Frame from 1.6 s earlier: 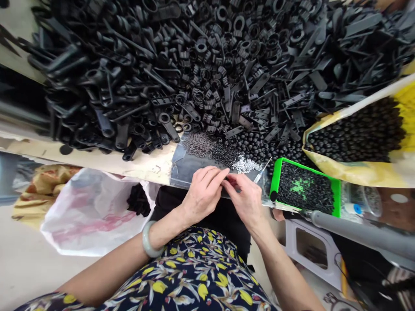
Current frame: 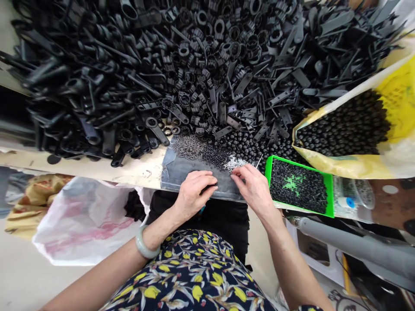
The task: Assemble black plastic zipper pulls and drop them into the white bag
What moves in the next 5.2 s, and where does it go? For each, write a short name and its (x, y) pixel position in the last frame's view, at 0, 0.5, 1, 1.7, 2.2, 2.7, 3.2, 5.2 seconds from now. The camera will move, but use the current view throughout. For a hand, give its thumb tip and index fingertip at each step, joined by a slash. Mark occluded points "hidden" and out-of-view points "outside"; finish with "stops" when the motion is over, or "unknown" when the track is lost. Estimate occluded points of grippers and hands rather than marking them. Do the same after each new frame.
gray electric screwdriver: (353, 243) (353, 243) (353, 243) (353, 243) (353, 243) (329, 231) (283, 210) hidden
left hand: (217, 187)/(218, 184) (216, 187)/(219, 181) (215, 186)/(219, 181) (214, 185)/(218, 179) (215, 187)/(219, 181) (215, 187)/(218, 183) (215, 187)/(218, 185) (145, 213)/(148, 203)
right hand: (234, 174)/(232, 176) (232, 171)/(233, 176) (226, 179)/(227, 181) (219, 184)/(218, 183) (220, 186)/(218, 185) unknown

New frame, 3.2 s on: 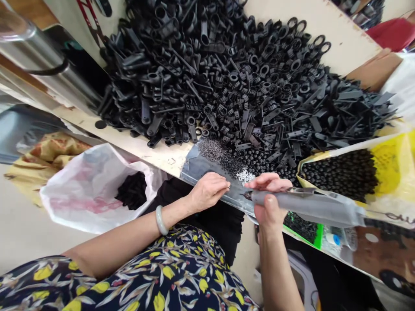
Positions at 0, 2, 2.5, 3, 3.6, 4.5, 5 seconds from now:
gray electric screwdriver: (305, 206) hidden (332, 227) stops
black plastic zipper pull: hidden hidden hidden hidden (209, 172) (206, 179) (197, 177)
left hand: (229, 189)/(231, 189) (162, 195)/(167, 186) (181, 155)/(185, 146) (200, 135)/(201, 136) (193, 172)/(195, 173) (214, 188)/(211, 170) (204, 180)/(202, 168)

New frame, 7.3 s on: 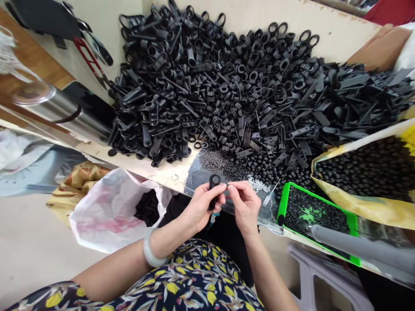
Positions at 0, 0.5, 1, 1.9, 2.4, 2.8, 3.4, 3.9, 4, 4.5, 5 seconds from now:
black plastic zipper pull: (213, 189) (214, 189) (214, 190) (214, 191) (217, 194) (216, 200) (214, 202) stops
left hand: (229, 185)/(223, 194) (226, 188)/(222, 196) (227, 189)/(223, 197) (228, 190)/(222, 197) (230, 195)/(227, 200) (224, 211)/(227, 202) (222, 200)/(221, 206) (220, 201)/(221, 208) stops
right hand: (231, 188)/(229, 186) (229, 190)/(226, 188) (230, 193)/(226, 190) (228, 197)/(226, 191) (230, 197)/(229, 193) (224, 203)/(222, 199) (223, 208)/(216, 200) (222, 207)/(218, 201) stops

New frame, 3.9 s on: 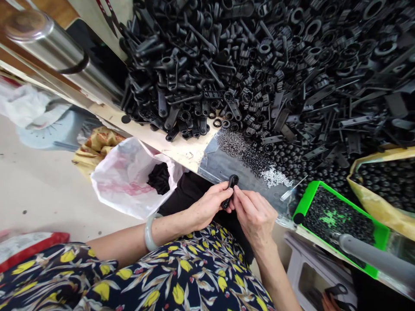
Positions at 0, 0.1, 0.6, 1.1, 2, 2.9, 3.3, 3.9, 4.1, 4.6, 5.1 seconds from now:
left hand: (238, 190)/(237, 196) (238, 190)/(238, 197) (238, 192)/(237, 197) (237, 190)/(236, 194) (235, 189)/(235, 194) (237, 188)/(237, 192) (236, 189)/(234, 194) (235, 193)/(231, 195) (234, 200)/(232, 195) stops
right hand: (237, 195)/(234, 188) (238, 195)/(234, 189) (237, 195)/(235, 190) (237, 193)/(234, 190) (237, 192)/(233, 190) (236, 189)/(233, 191) (232, 189)/(234, 195) (235, 190)/(236, 195) (237, 190)/(237, 194) (230, 192)/(231, 195) (234, 187)/(234, 190)

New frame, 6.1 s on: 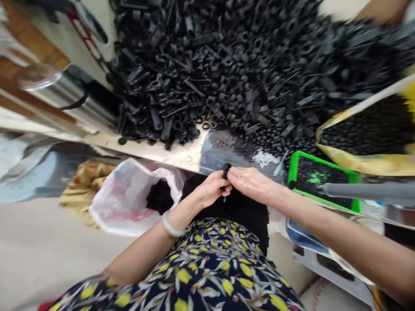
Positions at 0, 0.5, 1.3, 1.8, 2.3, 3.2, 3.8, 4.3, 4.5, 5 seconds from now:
left hand: (234, 186)/(229, 181) (239, 175)/(233, 180) (238, 175)/(235, 179) (239, 182)/(235, 179) (236, 181)/(234, 177) stops
right hand: (230, 182)/(231, 184) (232, 180)/(231, 183) (238, 176)/(233, 178) (235, 175)/(234, 178) (233, 171)/(232, 174) (232, 171)/(233, 172) (234, 176)/(233, 180) (232, 173)/(230, 175) stops

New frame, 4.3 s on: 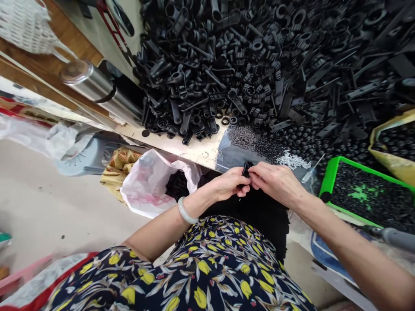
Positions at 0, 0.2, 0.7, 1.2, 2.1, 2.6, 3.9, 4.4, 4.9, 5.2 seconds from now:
black plastic zipper pull: (245, 174) (246, 173) (247, 173) (247, 174) (246, 158) (259, 157) (264, 166) (262, 169) (264, 182) (262, 188)
flat black plastic cover piece: hidden hidden hidden hidden (330, 131) (308, 143) hidden hidden hidden hidden
left hand: (255, 185)/(253, 180) (257, 185)/(257, 181) (255, 184)/(255, 182) (256, 186)/(253, 182) (260, 154)/(253, 150) (261, 157)/(266, 147) (277, 167)/(274, 163) (270, 171)/(269, 173) (265, 191)/(265, 199) (261, 201)/(266, 203)
right hand: (254, 175)/(251, 177) (254, 173)/(251, 173) (251, 175)/(253, 175) (258, 181)/(255, 186) (328, 131)/(331, 129) (320, 148)/(312, 144) (270, 176)/(273, 171) (271, 177)/(271, 166) (261, 188)/(255, 170) (258, 194)/(252, 178)

